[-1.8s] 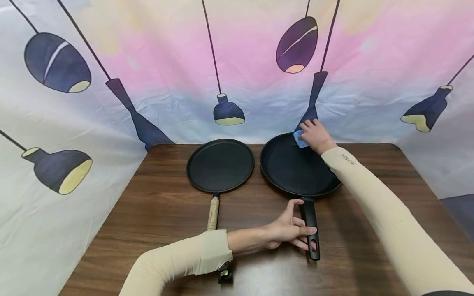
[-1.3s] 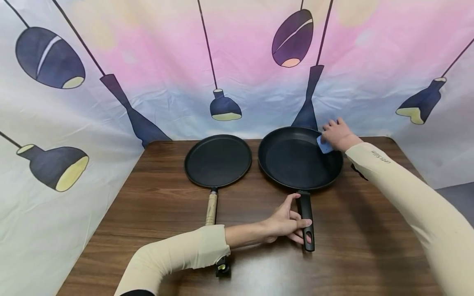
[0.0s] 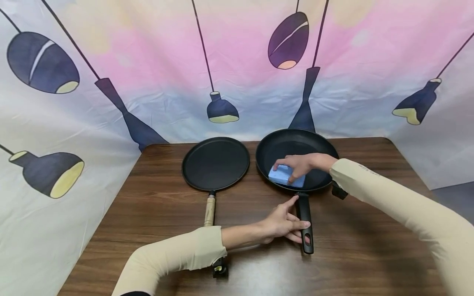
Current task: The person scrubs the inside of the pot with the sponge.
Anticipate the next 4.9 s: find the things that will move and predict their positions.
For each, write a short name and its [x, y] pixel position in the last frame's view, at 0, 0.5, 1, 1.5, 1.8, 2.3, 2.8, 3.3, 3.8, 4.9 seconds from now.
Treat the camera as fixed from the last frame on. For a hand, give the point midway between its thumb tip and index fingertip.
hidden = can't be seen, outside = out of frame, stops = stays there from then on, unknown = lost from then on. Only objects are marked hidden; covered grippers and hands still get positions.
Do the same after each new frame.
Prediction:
blue sponge: [287, 176] [277, 157] [281, 156] [289, 174] [288, 171] [285, 150] [287, 159] [292, 176] [286, 155] [297, 174]
left hand: [300, 210] [300, 210] [300, 209] [300, 209] [300, 210] [305, 214] stops
right hand: [275, 177] [267, 158] [270, 158] [279, 178] [279, 174] [275, 151] [278, 162] [285, 179] [277, 157] [288, 177]

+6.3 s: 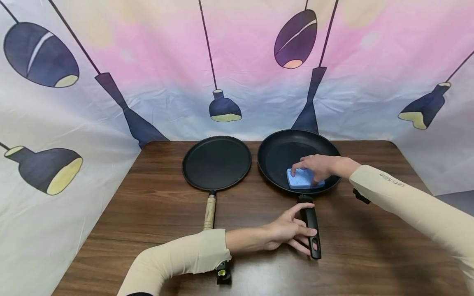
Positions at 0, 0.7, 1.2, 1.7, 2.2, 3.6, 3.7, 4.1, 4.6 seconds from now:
blue sponge: [305, 178] [297, 148] [304, 165] [307, 178] [304, 159] [286, 178] [284, 173] [280, 151] [306, 138]
right hand: [298, 182] [289, 149] [296, 168] [303, 181] [297, 162] [278, 180] [275, 175] [272, 154] [301, 138]

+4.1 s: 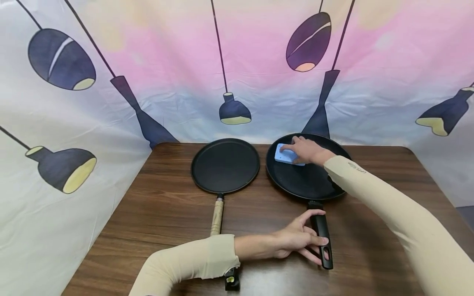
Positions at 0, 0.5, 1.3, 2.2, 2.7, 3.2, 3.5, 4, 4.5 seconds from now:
blue sponge: [290, 155] [317, 142] [351, 178] [285, 166] [295, 146] [324, 145] [339, 157] [345, 188] [294, 185]
right hand: [281, 157] [312, 141] [337, 180] [276, 169] [289, 146] [320, 143] [333, 157] [329, 190] [282, 182]

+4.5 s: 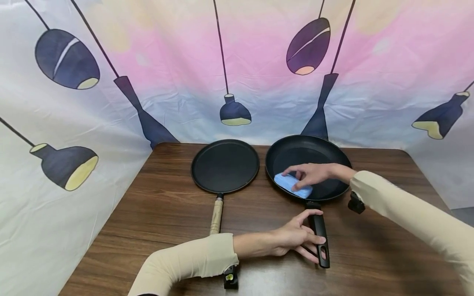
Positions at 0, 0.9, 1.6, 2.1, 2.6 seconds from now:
blue sponge: [293, 185] [310, 152] [317, 182] [295, 177] [304, 152]
right hand: [282, 182] [301, 152] [307, 184] [285, 180] [295, 153]

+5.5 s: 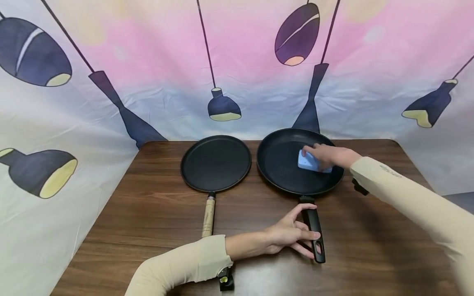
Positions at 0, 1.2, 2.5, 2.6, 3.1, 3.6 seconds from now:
blue sponge: [314, 161] [333, 182] [334, 181] [334, 181] [344, 152] [366, 163]
right hand: [303, 163] [318, 183] unknown

